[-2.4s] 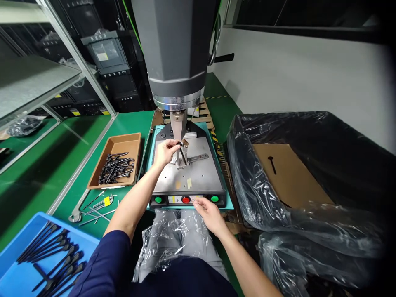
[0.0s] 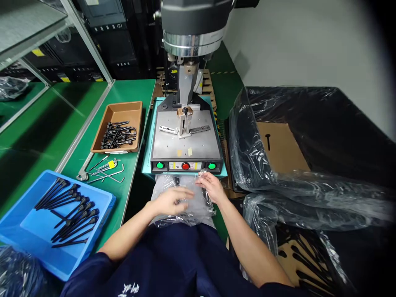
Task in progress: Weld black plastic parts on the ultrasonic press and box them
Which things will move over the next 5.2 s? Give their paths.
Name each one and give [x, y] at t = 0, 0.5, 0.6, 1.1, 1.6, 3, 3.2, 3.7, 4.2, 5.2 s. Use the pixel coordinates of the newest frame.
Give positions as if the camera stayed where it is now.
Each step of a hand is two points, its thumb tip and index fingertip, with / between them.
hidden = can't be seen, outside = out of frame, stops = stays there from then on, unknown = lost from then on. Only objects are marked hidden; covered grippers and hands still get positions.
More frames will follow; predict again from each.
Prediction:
clear plastic film sheet: [184, 202] [192, 170] [192, 168] [185, 146] [185, 136] hidden [186, 138] stops
left hand: [188, 204]/[196, 197] [172, 149]/[177, 149] [170, 143]/[172, 142] [170, 118]/[170, 120] [178, 104]/[170, 110] unknown
right hand: [199, 177]/[198, 174] [202, 142]/[203, 140] [203, 137]/[204, 137] [197, 117]/[199, 120] [201, 97]/[200, 108] [230, 109]/[231, 110] [224, 158]/[227, 156] [212, 166]/[221, 163] [212, 165]/[221, 162] [217, 168]/[221, 164]

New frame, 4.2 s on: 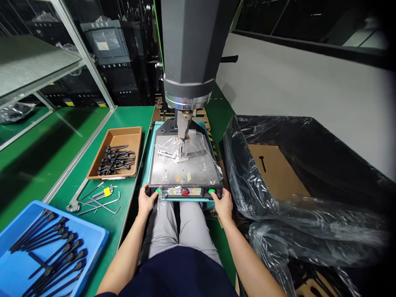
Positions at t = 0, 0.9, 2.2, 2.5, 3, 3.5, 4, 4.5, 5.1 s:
black plastic stem with round head: [182, 146] [182, 146] [182, 146] [182, 146] [182, 146] [183, 144] [184, 158] [184, 190] [182, 196]
clear plastic film sheet: [184, 163] [184, 163] [184, 167] [185, 241] [180, 252] [183, 235] stops
left hand: [157, 192]/[150, 184] [149, 197]/[148, 188] [155, 175]/[150, 178] [150, 218]/[144, 221] [150, 230]/[147, 226] [171, 208]/[171, 200] [170, 204]/[171, 199] [181, 205]/[181, 201] [182, 207]/[183, 204]
right hand: [213, 192]/[221, 189] [218, 196]/[221, 190] [215, 167]/[218, 168] [213, 222]/[216, 226] [206, 234]/[209, 232] [189, 145]/[189, 141] [189, 151]/[187, 147] [190, 183]/[184, 177] [183, 189]/[184, 180]

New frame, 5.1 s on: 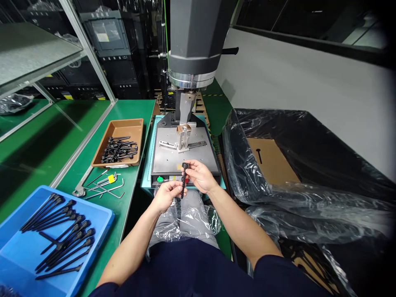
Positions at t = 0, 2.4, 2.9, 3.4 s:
black plastic stem with round head: [184, 179] hidden hidden [326, 279]

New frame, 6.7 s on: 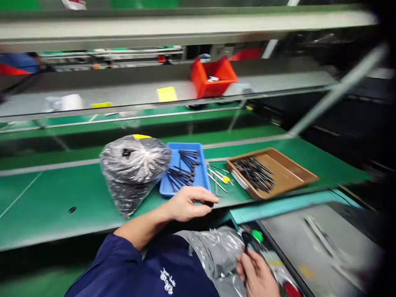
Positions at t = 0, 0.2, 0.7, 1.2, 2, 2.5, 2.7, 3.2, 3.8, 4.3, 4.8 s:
black plastic stem with round head: hidden [259, 245] [299, 269] [299, 269] [302, 275] [309, 278] [315, 287] [314, 283] [314, 281] [341, 288] outside
small black plastic cap: [209, 204] [265, 218] [288, 241] [292, 253] [294, 257] [302, 262] [314, 270] [322, 273] [324, 273] [357, 281] outside
left hand: [208, 208]/[216, 200] [268, 226]/[267, 218] [290, 249]/[290, 240] [288, 254]/[300, 254] [293, 259]/[292, 258] [300, 263]/[304, 261] [309, 267]/[316, 266] [311, 268]/[331, 277] [307, 269]/[334, 278] [358, 284]/[363, 285] outside

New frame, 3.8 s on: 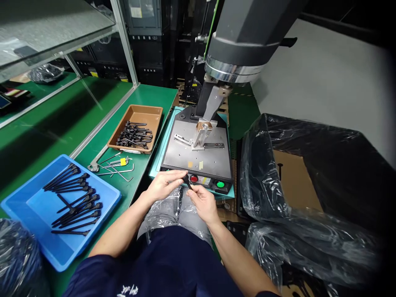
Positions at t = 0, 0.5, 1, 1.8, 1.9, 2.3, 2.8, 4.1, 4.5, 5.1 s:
clear plastic film sheet: [173, 219] [173, 219] [173, 219] [173, 219] [173, 219] [173, 219] [173, 219] [203, 181] [199, 159] [200, 153]
black plastic stem with round head: [189, 184] [194, 173] [203, 134] stops
small black plastic cap: [186, 177] [194, 165] [205, 124] hidden hidden hidden hidden hidden hidden hidden
left hand: [182, 184]/[189, 175] [194, 167]/[196, 163] [206, 125]/[206, 123] [204, 125]/[207, 125] [203, 125]/[207, 124] [209, 121]/[204, 124] [206, 121]/[203, 120] [193, 163]/[191, 162] [191, 127]/[188, 130] [198, 107]/[191, 110]
right hand: [188, 190]/[187, 190] [193, 176]/[191, 176] [202, 176]/[202, 172] [205, 191]/[202, 189] [206, 192]/[203, 190] [212, 198]/[209, 196] [209, 194]/[211, 192] [225, 159]/[223, 157] [222, 127]/[222, 132] [221, 111]/[220, 118]

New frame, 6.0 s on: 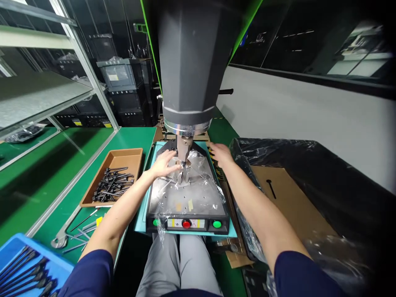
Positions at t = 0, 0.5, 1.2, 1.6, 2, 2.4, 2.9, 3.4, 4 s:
clear plastic film sheet: [187, 186] [186, 185] [186, 185] [186, 185] [186, 185] [186, 185] [186, 185] [186, 186] outside
left hand: [179, 166]/[177, 152] [145, 227]/[140, 219] [154, 221]/[147, 213] [154, 222]/[146, 213] [150, 245]/[149, 248] [156, 252]/[154, 257] [155, 244]/[151, 253] [166, 202]/[159, 195] [150, 296]/[147, 294]
right hand: [207, 143]/[210, 146] [221, 231]/[228, 221] [219, 224]/[226, 217] [219, 226]/[227, 217] [218, 231]/[228, 220] [219, 231]/[228, 220] [228, 219]/[231, 214] [216, 191]/[221, 188] outside

